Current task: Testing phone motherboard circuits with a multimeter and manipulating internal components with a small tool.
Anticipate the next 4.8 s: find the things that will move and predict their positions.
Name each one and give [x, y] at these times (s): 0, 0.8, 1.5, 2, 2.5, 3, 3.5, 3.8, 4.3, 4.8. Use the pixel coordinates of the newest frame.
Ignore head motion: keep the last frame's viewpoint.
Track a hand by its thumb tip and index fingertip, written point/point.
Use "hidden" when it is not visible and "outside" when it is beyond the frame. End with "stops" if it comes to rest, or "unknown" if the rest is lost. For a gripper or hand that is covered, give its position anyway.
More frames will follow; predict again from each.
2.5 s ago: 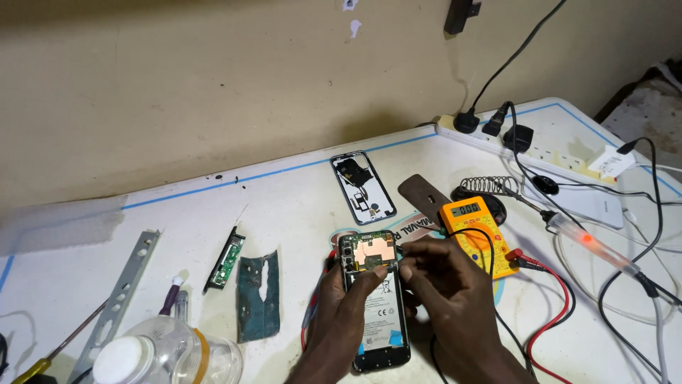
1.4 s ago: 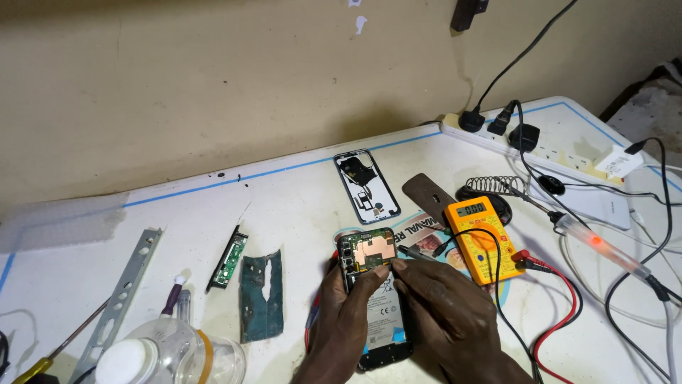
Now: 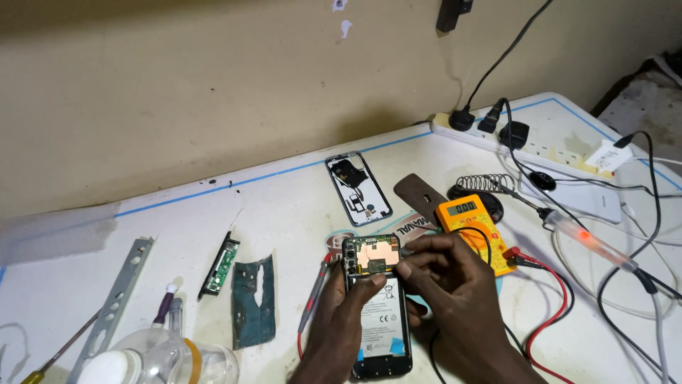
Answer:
opened smartphone with exposed battery: [377, 306] [381, 314] [380, 315] [364, 298] [362, 299] [371, 299] stops
black plastic motherboard cover: [347, 174] [347, 174] [347, 174] [347, 174] [344, 169] [375, 172] [425, 210] [435, 214] [413, 240] [413, 245]
left hand: [377, 272]/[380, 248] [367, 279]/[351, 263] [372, 275]/[380, 262] [364, 283]/[361, 254] [368, 281]/[361, 248] [373, 284]/[375, 248] [361, 262]/[379, 252] [367, 268]/[379, 252] [374, 297]/[382, 255] [379, 294]/[377, 249]
right hand: [400, 265]/[409, 252] [402, 271]/[398, 244] [405, 262]/[400, 244] [403, 213]/[402, 206] [344, 183]/[351, 162] [382, 169]/[383, 163] [436, 212]/[443, 213] [446, 218]/[456, 219] [396, 263]/[396, 219] [390, 263]/[397, 229]

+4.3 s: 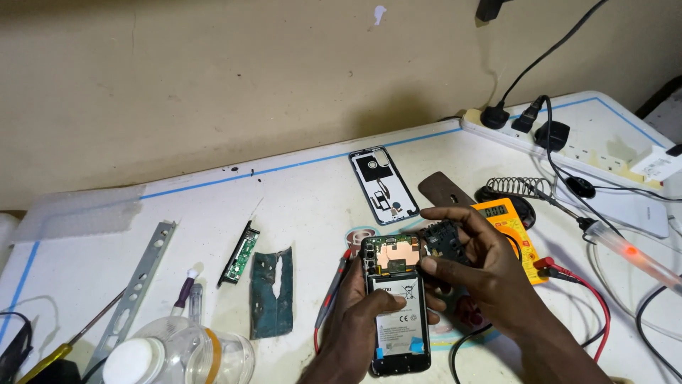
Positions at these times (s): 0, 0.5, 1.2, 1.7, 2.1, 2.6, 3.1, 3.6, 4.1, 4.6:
black plastic motherboard cover: [443, 242] [441, 247] [457, 221] [438, 228] [441, 238] [428, 241] [441, 232] [413, 255] stops
left hand: [399, 298]/[408, 255] [404, 296]/[402, 248] [415, 286]/[403, 240] [393, 273]/[411, 240] [389, 270]/[406, 246] [390, 268]/[404, 245] [394, 272]/[401, 243] [406, 277]/[416, 250] [406, 274]/[417, 246] [402, 275]/[411, 245]
right hand: [424, 265]/[425, 219] [415, 264]/[424, 228] [470, 212]/[445, 195] [449, 238]/[438, 205] [438, 252]/[443, 211] [439, 249]/[445, 231] [451, 238]/[453, 252] [431, 251]/[434, 236] [424, 244]/[429, 238] [423, 245]/[428, 241]

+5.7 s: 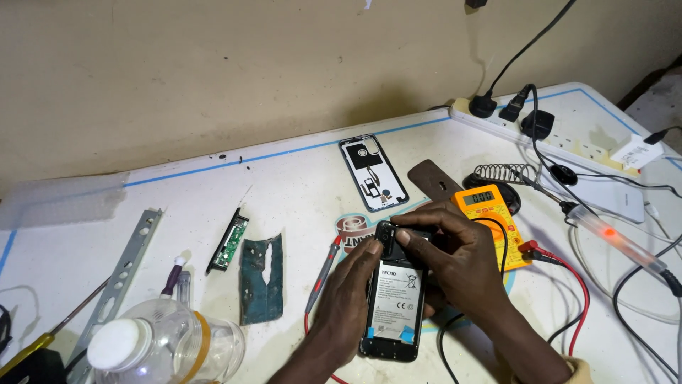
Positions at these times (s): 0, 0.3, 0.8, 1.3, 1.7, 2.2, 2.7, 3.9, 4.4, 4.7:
opened smartphone with exposed battery: [395, 291] [396, 291] [393, 290] [395, 291] [396, 292] [401, 298] [402, 304] [396, 306] [387, 308] [383, 306]
black plastic motherboard cover: [402, 244] [402, 244] [401, 242] [411, 244] [411, 245] [415, 249] [415, 255] [402, 256] [389, 257] [384, 255]
left hand: [379, 240]/[406, 245] [376, 246]/[382, 232] [378, 246]/[391, 227] [362, 240]/[398, 212] [374, 241]/[399, 220] [403, 263]/[400, 224] [401, 260]/[406, 230] [396, 255]/[409, 262] [398, 253]/[402, 234] [391, 250]/[401, 234]
right hand: [402, 236]/[397, 222] [393, 240]/[394, 222] [391, 260]/[389, 222] [399, 256]/[399, 220] [402, 255]/[399, 224] [403, 248]/[403, 234] [399, 245]/[400, 232] [409, 242]/[413, 247] [409, 258]/[406, 241] [405, 271]/[403, 238]

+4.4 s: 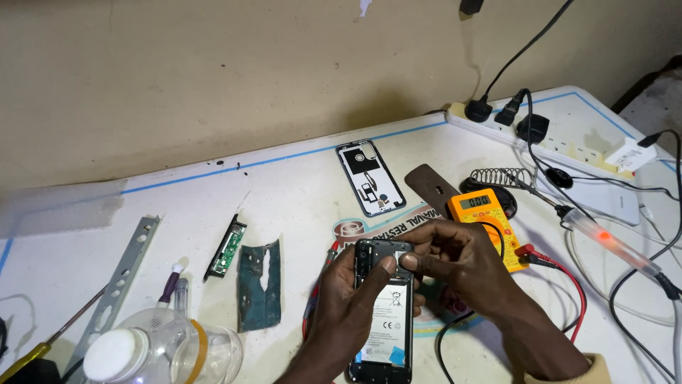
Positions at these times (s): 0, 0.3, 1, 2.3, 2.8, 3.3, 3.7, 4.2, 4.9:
opened smartphone with exposed battery: [383, 311] [378, 310] [381, 313] [360, 291] [358, 289] [354, 286] [359, 286] [358, 286] [367, 303]
black plastic motherboard cover: [384, 260] [380, 258] [383, 261] [344, 235] [346, 238] [340, 235] [346, 235] [348, 236] [357, 252]
phone back housing with white interior: [371, 178] [371, 178] [371, 178] [371, 178] [371, 178] [371, 178] [367, 176] [373, 193] [374, 197]
left hand: [392, 257]/[396, 238] [385, 254]/[396, 238] [369, 248]/[397, 253] [340, 237]/[389, 246] [332, 230]/[383, 247] [331, 228]/[383, 244] [308, 226]/[388, 247] [314, 229]/[391, 244] [379, 248]/[384, 241]
right hand: [404, 262]/[401, 245] [400, 274]/[398, 242] [397, 247]/[402, 250] [447, 217]/[437, 200] [435, 241]/[431, 230] [427, 215]/[420, 203] [414, 228]/[389, 205] [413, 243]/[391, 217] [386, 248]/[383, 232]

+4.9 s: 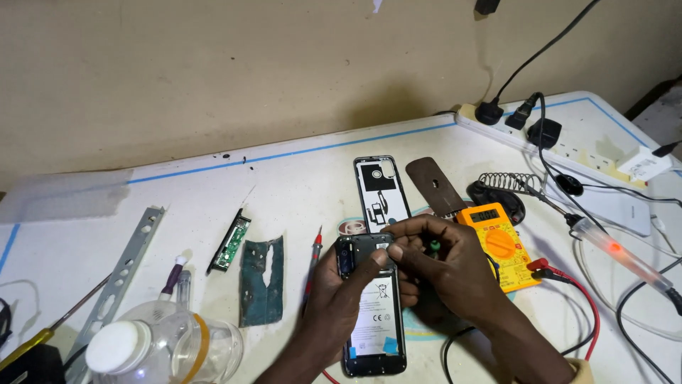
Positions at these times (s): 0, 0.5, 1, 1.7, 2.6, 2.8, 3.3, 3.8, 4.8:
opened smartphone with exposed battery: [371, 305] [367, 302] [364, 295] [363, 295] [352, 286] [348, 286] [349, 285] [350, 284] [367, 298]
black plastic motherboard cover: [363, 254] [355, 250] [347, 245] [345, 245] [327, 240] [325, 241] [324, 240] [324, 240] [353, 247]
small green screwdriver: [433, 246] [435, 212] [443, 217] [419, 217] [432, 232] [429, 236] [430, 239] stops
left hand: [386, 250]/[390, 244] [382, 253]/[382, 247] [376, 247]/[374, 238] [372, 244]/[382, 230] [366, 250]/[367, 227] [363, 247]/[364, 227] [366, 248]/[362, 227] [366, 248]/[360, 226] [369, 243]/[381, 218]
right hand: [393, 250]/[390, 234] [435, 228]/[432, 190] [430, 214]/[428, 212] [411, 217]/[414, 214] [435, 239]/[436, 226] [432, 244]/[433, 231] [432, 244]/[434, 234] [428, 246]/[429, 238] [425, 241]/[428, 235]

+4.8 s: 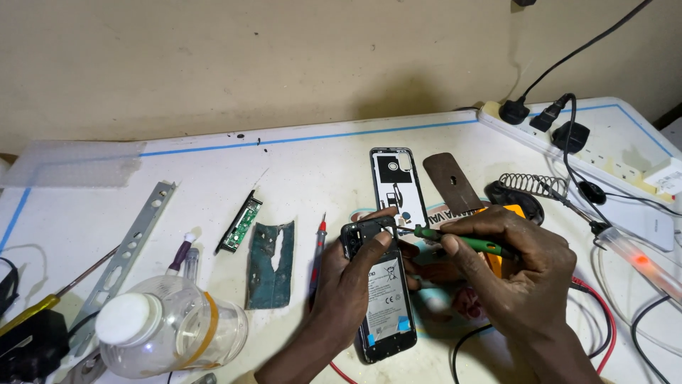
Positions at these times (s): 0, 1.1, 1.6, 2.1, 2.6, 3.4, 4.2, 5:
opened smartphone with exposed battery: [379, 290] [376, 287] [377, 282] [374, 276] [373, 280] [371, 278] [365, 274] [360, 276]
black plastic motherboard cover: [369, 237] [362, 230] [360, 225] [359, 228] [358, 231] [360, 233] [352, 228] [347, 228]
small green screwdriver: [453, 239] [412, 207] [405, 194] [406, 197] [408, 208] [414, 230] [490, 251] [422, 255]
left hand: [386, 234]/[399, 210] [376, 229]/[375, 252] [376, 220]/[394, 221] [371, 220]/[366, 215] [372, 228]/[376, 209] [362, 232]/[375, 208] [360, 218]/[374, 206] [351, 218]/[367, 205]
right hand: [447, 237]/[451, 231] [419, 212]/[436, 199] [433, 212]/[387, 180] [438, 222]/[413, 199] [438, 233]/[416, 205] [428, 237]/[427, 224] [491, 253]/[488, 239] [424, 253]/[421, 247]

